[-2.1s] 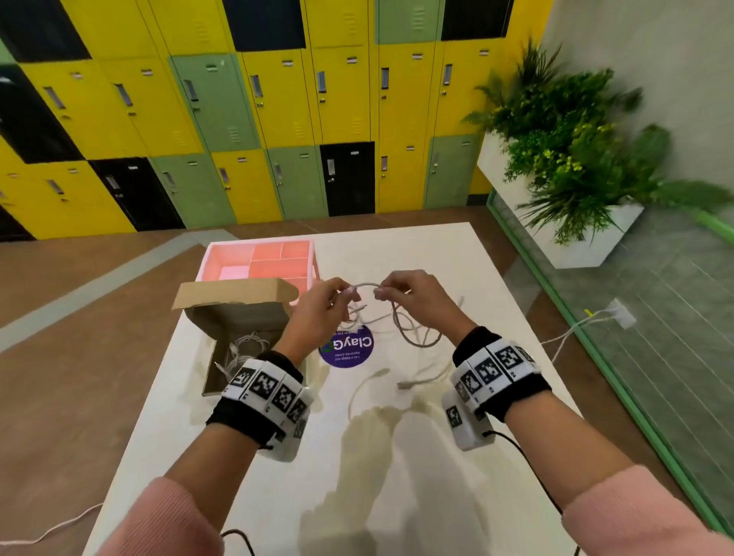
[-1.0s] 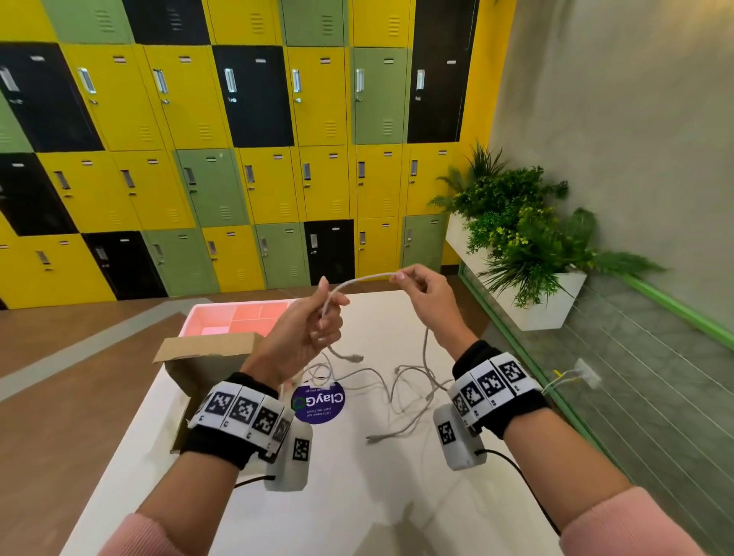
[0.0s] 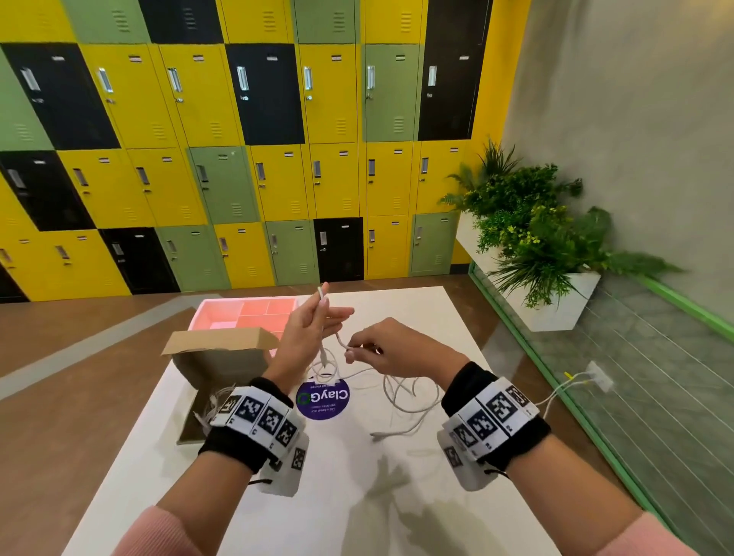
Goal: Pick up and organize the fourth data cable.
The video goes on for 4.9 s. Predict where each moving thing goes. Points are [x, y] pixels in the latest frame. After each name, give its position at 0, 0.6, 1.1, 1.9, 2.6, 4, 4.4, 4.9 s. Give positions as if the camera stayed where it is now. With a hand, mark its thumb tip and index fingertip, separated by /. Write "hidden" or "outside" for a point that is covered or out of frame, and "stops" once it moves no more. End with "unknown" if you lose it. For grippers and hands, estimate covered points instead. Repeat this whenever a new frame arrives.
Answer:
light gray data cable: [347, 347] [362, 328] [366, 332] [369, 313] [345, 336] [367, 335] [360, 324] [345, 315]
left hand: [325, 299]/[328, 281] [350, 303]/[365, 327] [348, 301]/[345, 327] [345, 285]/[375, 293] [341, 297]/[356, 290] [347, 297]/[346, 323] [338, 292]/[363, 302] [334, 281]/[354, 272]
right hand: [346, 349]/[357, 357] [353, 304]/[365, 295] [355, 298]/[361, 317] [374, 315]/[367, 334] [358, 335]/[365, 354] [362, 297]/[370, 320] [374, 294]/[375, 313] [368, 358]/[366, 361]

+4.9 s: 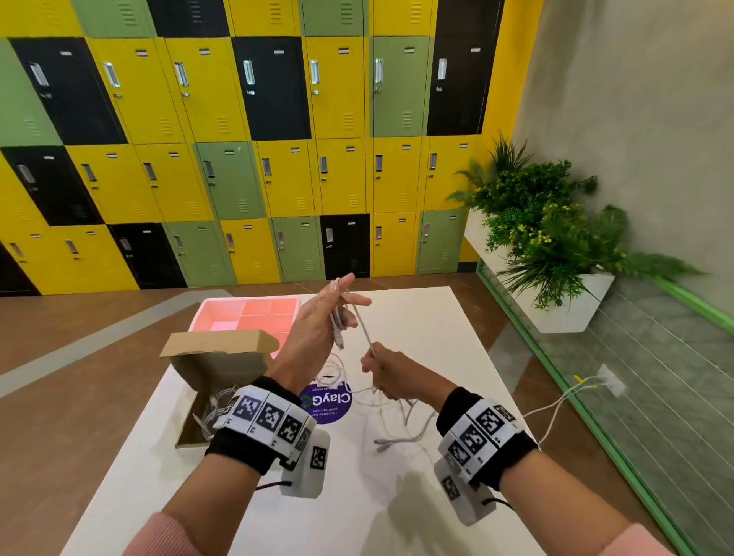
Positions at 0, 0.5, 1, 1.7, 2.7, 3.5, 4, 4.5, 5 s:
light gray data cable: [346, 321] [345, 325] [359, 328] [353, 330] [341, 300] [342, 306] [355, 320] [365, 336] [358, 334]
left hand: [335, 286]/[356, 276] [352, 317]/[358, 327] [354, 321]/[373, 339] [338, 297]/[331, 324] [311, 275]/[323, 299] [312, 280]/[320, 303] [331, 294]/[327, 322] [347, 303]/[342, 332] [339, 300]/[336, 326]
right hand: [370, 365]/[368, 368] [356, 348]/[363, 362] [360, 313]/[366, 308] [361, 308]/[357, 325] [360, 326]/[355, 338] [403, 338]/[390, 339] [409, 285]/[403, 287] [390, 305]/[389, 302] [361, 315]/[346, 326]

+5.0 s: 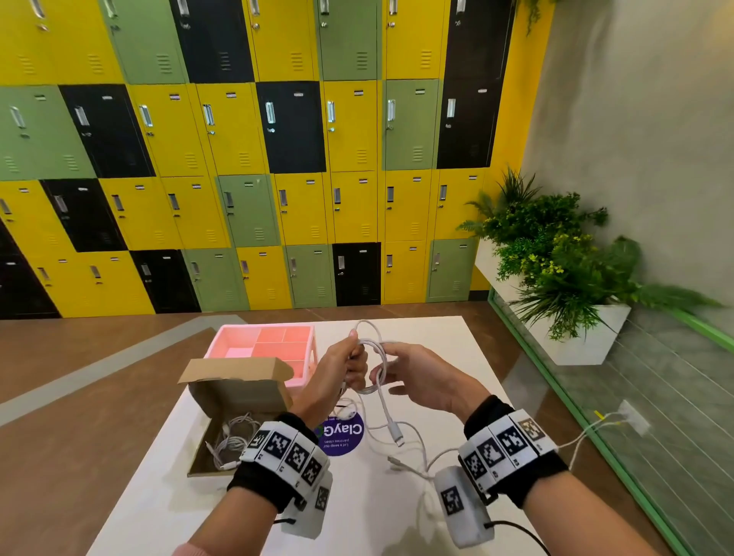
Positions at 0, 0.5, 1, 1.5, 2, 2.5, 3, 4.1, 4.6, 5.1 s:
light gray data cable: [373, 365] [370, 360] [366, 354] [360, 358] [359, 378] [365, 394] [365, 390] [365, 367] [356, 364] [322, 366]
left hand: [354, 330]/[352, 356] [354, 328]/[357, 355] [349, 326]/[354, 353] [347, 329]/[354, 353] [339, 354]/[346, 379] [366, 379]/[361, 387] [364, 371]/[359, 392] [365, 346]/[373, 363] [352, 341]/[358, 356] [309, 345]/[313, 365]
right hand: [377, 345]/[361, 356] [362, 362]/[368, 349] [374, 383]/[388, 348] [368, 370]/[371, 335] [400, 292]/[407, 271] [465, 263]/[478, 256] [475, 289]/[478, 281] [368, 357]/[363, 371] [372, 394]/[371, 362] [394, 392]/[389, 385]

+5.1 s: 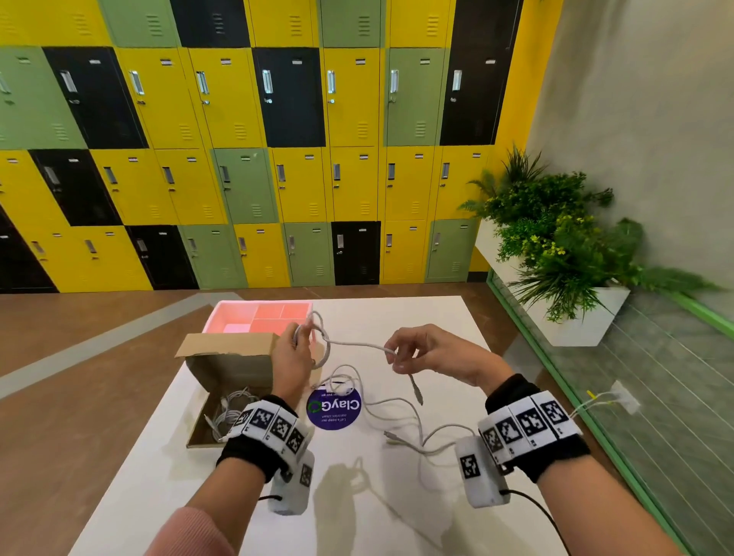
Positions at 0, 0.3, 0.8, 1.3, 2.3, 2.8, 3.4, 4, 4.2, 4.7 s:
light gray data cable: [320, 342] [323, 347] [333, 355] [345, 359] [364, 351] [370, 352] [371, 359] [371, 372] [370, 372] [351, 356]
left hand: [306, 321]/[311, 341] [310, 327]/[317, 347] [322, 336]/[333, 328] [345, 340]/[347, 346] [367, 330]/[365, 336] [367, 334]/[366, 337] [362, 336]/[362, 343] [370, 352]/[383, 368] [383, 367]/[389, 379] [349, 329]/[343, 349]
right hand: [393, 368]/[387, 361] [403, 338]/[412, 332] [413, 302]/[421, 318] [438, 292]/[440, 307] [392, 335]/[392, 338] [374, 348]/[359, 355] [365, 368]/[358, 357] [374, 386]/[364, 375] [377, 385]/[367, 375] [372, 388]/[376, 343]

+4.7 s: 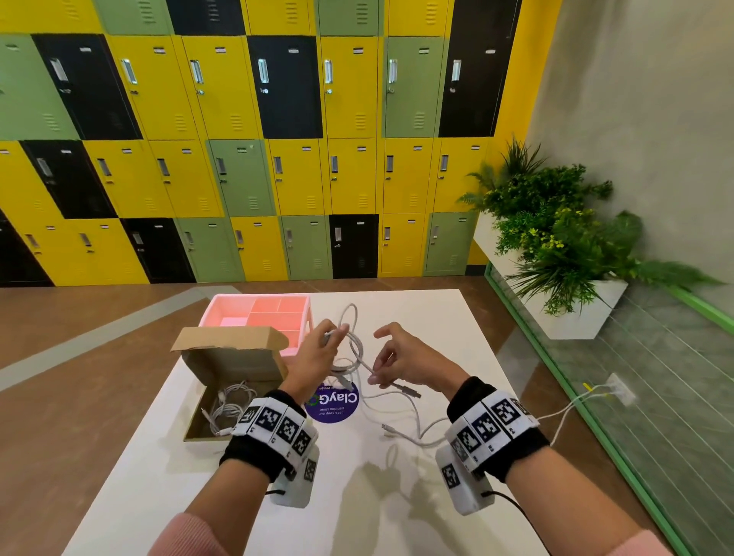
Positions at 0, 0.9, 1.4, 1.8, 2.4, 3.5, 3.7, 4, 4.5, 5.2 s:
light gray data cable: [349, 350] [336, 352] [332, 357] [330, 348] [336, 346] [360, 343] [360, 344] [361, 346] [367, 349] [344, 342]
left hand: [346, 323]/[341, 342] [334, 338]/[335, 330] [325, 335]/[327, 342] [316, 328]/[327, 335] [318, 325]/[326, 330] [371, 330]/[365, 322] [370, 332]/[364, 323] [371, 332]/[362, 324] [371, 334]/[358, 334] [334, 322]/[340, 318]
right hand: [370, 381]/[373, 337] [415, 336]/[412, 336] [416, 334]/[415, 336] [414, 335]/[412, 336] [408, 360]/[406, 365] [379, 342]/[373, 335] [372, 341]/[367, 336] [373, 350]/[366, 342] [367, 350]/[359, 349] [375, 373]/[375, 348]

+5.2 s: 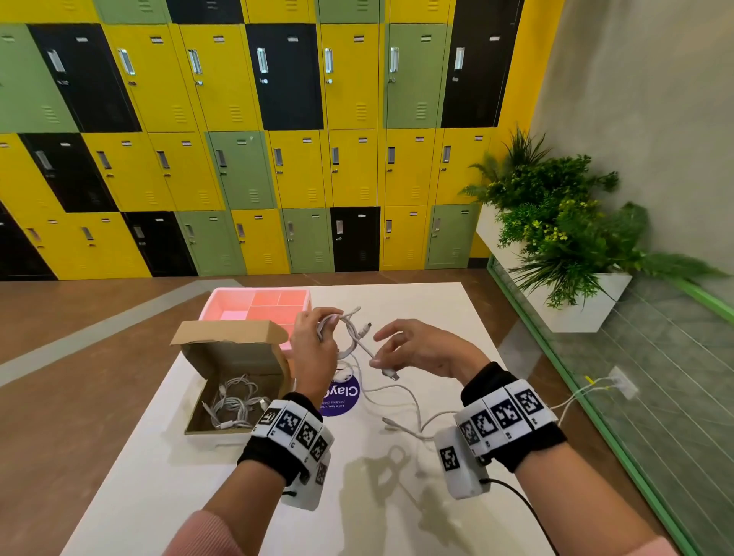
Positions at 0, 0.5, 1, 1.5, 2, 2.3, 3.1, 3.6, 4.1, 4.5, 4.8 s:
light gray data cable: [343, 336] [337, 334] [345, 344] [346, 341] [353, 341] [353, 341] [351, 343] [356, 337] [361, 339] [366, 338] [376, 321]
left hand: [333, 315]/[339, 312] [317, 315]/[322, 313] [337, 325]/[343, 315] [347, 323]/[354, 317] [350, 322]/[354, 312] [351, 322]/[354, 314] [350, 321]/[352, 315] [353, 321]/[347, 325] [356, 325]/[357, 344] [361, 320]/[362, 342] [372, 350]/[363, 344]
right hand: [374, 368]/[375, 342] [384, 381]/[376, 374] [381, 320]/[389, 334] [390, 313]/[396, 328] [382, 333]/[377, 346] [368, 338]/[367, 339] [361, 333]/[355, 339] [366, 327]/[359, 339] [371, 327]/[371, 348] [371, 335]/[364, 346] [381, 324]/[373, 331]

